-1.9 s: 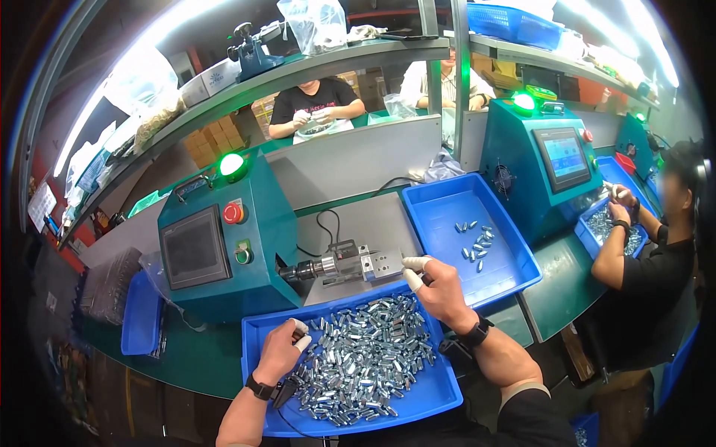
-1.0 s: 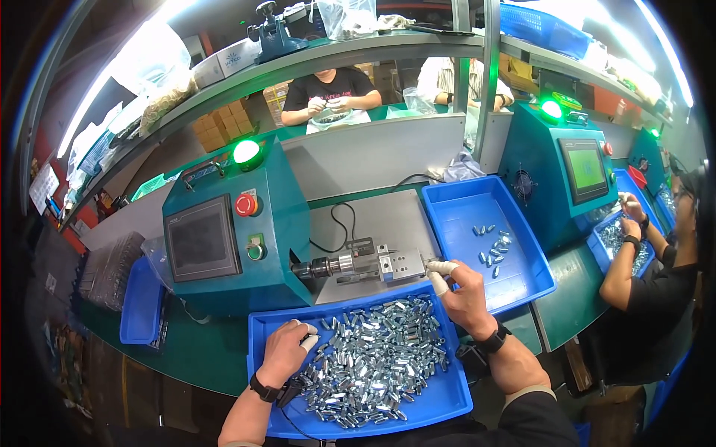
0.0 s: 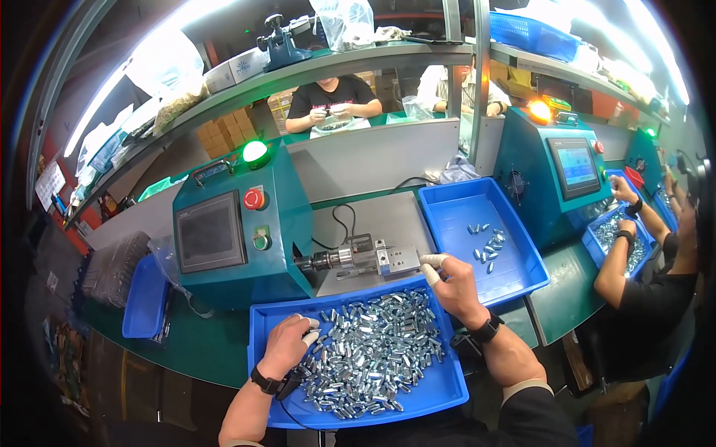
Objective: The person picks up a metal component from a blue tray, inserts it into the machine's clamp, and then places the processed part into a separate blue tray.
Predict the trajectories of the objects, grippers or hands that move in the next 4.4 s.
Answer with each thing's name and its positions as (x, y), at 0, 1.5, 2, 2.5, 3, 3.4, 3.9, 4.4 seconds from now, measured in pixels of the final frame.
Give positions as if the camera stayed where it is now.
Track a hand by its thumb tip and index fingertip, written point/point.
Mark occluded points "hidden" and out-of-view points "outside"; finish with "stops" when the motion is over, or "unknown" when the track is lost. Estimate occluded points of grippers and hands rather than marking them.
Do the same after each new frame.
small silver metal component: hidden hidden hidden hidden (320, 323) (356, 282) (378, 246) (378, 246)
left hand: (316, 335)/(315, 327) (317, 331)/(314, 325) (320, 335)/(318, 327) (319, 333)/(317, 326) (317, 330)/(316, 323) (349, 287)/(350, 279) (370, 248)/(373, 241) (370, 248)/(373, 242)

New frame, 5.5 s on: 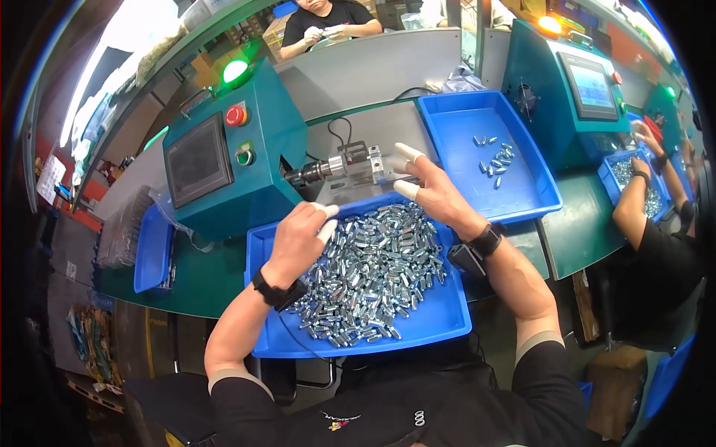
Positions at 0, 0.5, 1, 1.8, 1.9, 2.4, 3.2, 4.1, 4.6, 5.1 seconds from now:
sliding metal clamp block: (383, 165) (357, 169) (362, 168) (386, 163) (384, 167) (388, 170) stops
small silver metal component: hidden hidden hidden hidden hidden hidden (325, 229) (373, 152) (370, 155) hidden
left hand: (334, 221)/(336, 208) (322, 250)/(322, 234) (323, 251)/(322, 233) (329, 239)/(328, 223) (328, 240)/(323, 229) (328, 242)/(323, 233) (322, 238)/(321, 226) (368, 154)/(371, 147) (361, 159)/(366, 152) (356, 188)/(362, 176)
right hand: (397, 184)/(397, 148) (380, 186)/(378, 160) (382, 187)/(385, 156) (391, 161)/(403, 135) (385, 150)/(403, 125) (384, 146)/(396, 118) (466, 182)/(471, 161) (471, 190)/(474, 172) stops

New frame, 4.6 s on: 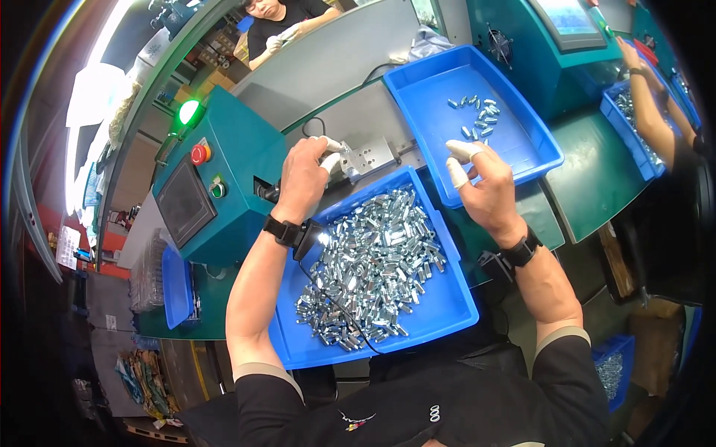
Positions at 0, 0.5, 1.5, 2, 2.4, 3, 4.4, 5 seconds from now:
sliding metal clamp block: (364, 159) (364, 159) (364, 159) (364, 159) (364, 159) (355, 162) (335, 171) (356, 160)
small silver metal component: hidden hidden hidden hidden (326, 252) (317, 248) (314, 245) (311, 245)
left hand: (332, 158)/(335, 150) (332, 191)/(335, 178) (324, 298)/(309, 279) (326, 275)/(315, 258) (326, 258)/(322, 252) (318, 254)/(314, 249) (314, 251)/(312, 247) (311, 251)/(309, 248)
right hand: (452, 161)/(450, 144) (452, 161)/(450, 146) (450, 161)/(448, 149) (449, 163)/(448, 151) (433, 165)/(431, 145) (366, 189)/(365, 142) (345, 190)/(341, 154) (359, 160)/(364, 133)

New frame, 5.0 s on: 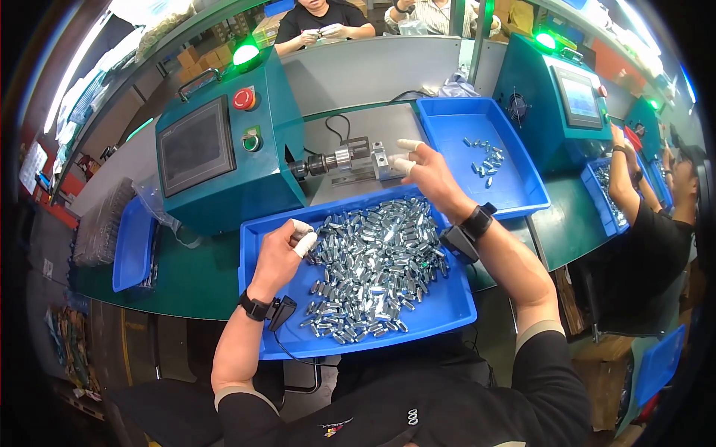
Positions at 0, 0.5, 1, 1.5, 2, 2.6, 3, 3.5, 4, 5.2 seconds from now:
sliding metal clamp block: (384, 162) (387, 163) (391, 164) (391, 164) (391, 164) (391, 164) (391, 164) (391, 164) (380, 163) (365, 165)
small silver metal component: (313, 231) (312, 232) (315, 233) (319, 235) (341, 193) (372, 148) (367, 152) hidden hidden hidden
left hand: (313, 237)/(310, 234) (312, 237)/(310, 235) (314, 238)/(314, 234) (317, 242)/(318, 230) (335, 204)/(339, 188) (365, 152)/(371, 144) (357, 155)/(367, 149) (327, 212)/(333, 196) (305, 254)/(305, 239) (307, 254)/(305, 239)
right hand: (390, 162)/(394, 142) (372, 154)/(380, 127) (463, 143)/(477, 120) (479, 167)/(486, 149) (471, 177)/(473, 160) (470, 177)/(472, 160) (469, 176)/(472, 159) (446, 182)/(447, 157) (392, 181)/(391, 149) (378, 170)/(380, 150)

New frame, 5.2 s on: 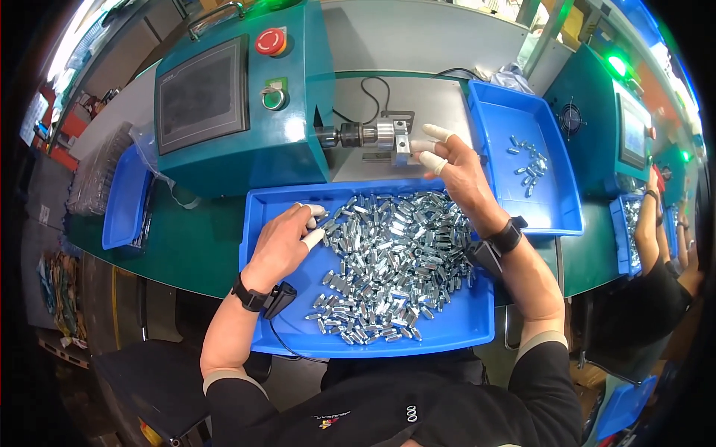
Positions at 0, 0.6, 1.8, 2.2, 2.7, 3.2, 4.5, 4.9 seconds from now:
sliding metal clamp block: (405, 144) (432, 141) (434, 148) (434, 148) (434, 148) (434, 148) (405, 144) (404, 144)
small silver metal component: hidden hidden (317, 212) (399, 146) (415, 127) (411, 126) hidden hidden
left hand: (321, 234)/(321, 216) (319, 220)/(319, 214) (314, 221)/(311, 212) (390, 153)/(392, 144) (403, 127)/(414, 123) (404, 129)/(411, 123) (313, 239)/(314, 226) (312, 239)/(313, 226)
right hand: (421, 154)/(423, 129) (434, 124)/(445, 109) (489, 171)/(506, 141) (495, 184)/(507, 158) (491, 188)/(505, 161) (492, 187)/(504, 160) (419, 165)/(419, 131) (423, 162)/(425, 130)

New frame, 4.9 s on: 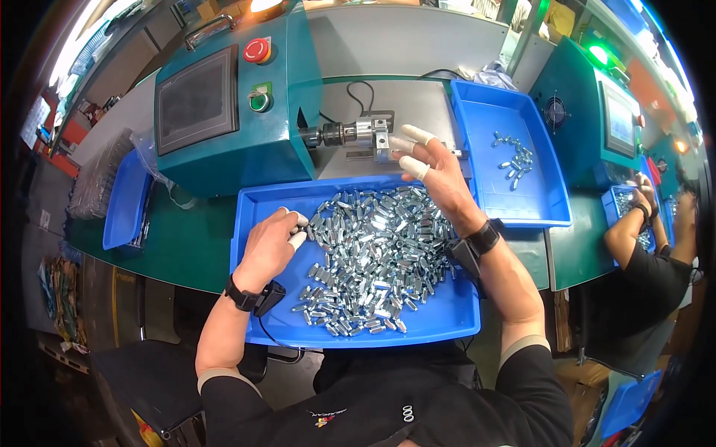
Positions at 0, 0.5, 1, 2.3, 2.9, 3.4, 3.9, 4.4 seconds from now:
sliding metal clamp block: (385, 142) (399, 142) (405, 141) (391, 141) (384, 139) (380, 140) stops
left hand: (300, 236)/(301, 224) (295, 215)/(294, 193) (282, 140)/(269, 98) (280, 155)/(269, 122) (287, 180)/(285, 160) (287, 184)/(292, 174) (289, 186)/(294, 178) (281, 178)/(284, 164)
right hand: (402, 158)/(405, 128) (417, 152)/(418, 129) (421, 145)/(426, 122) (401, 156)/(405, 127) (393, 161)/(397, 126) (390, 162)/(394, 127) (387, 161)/(390, 127) (388, 155)/(390, 128)

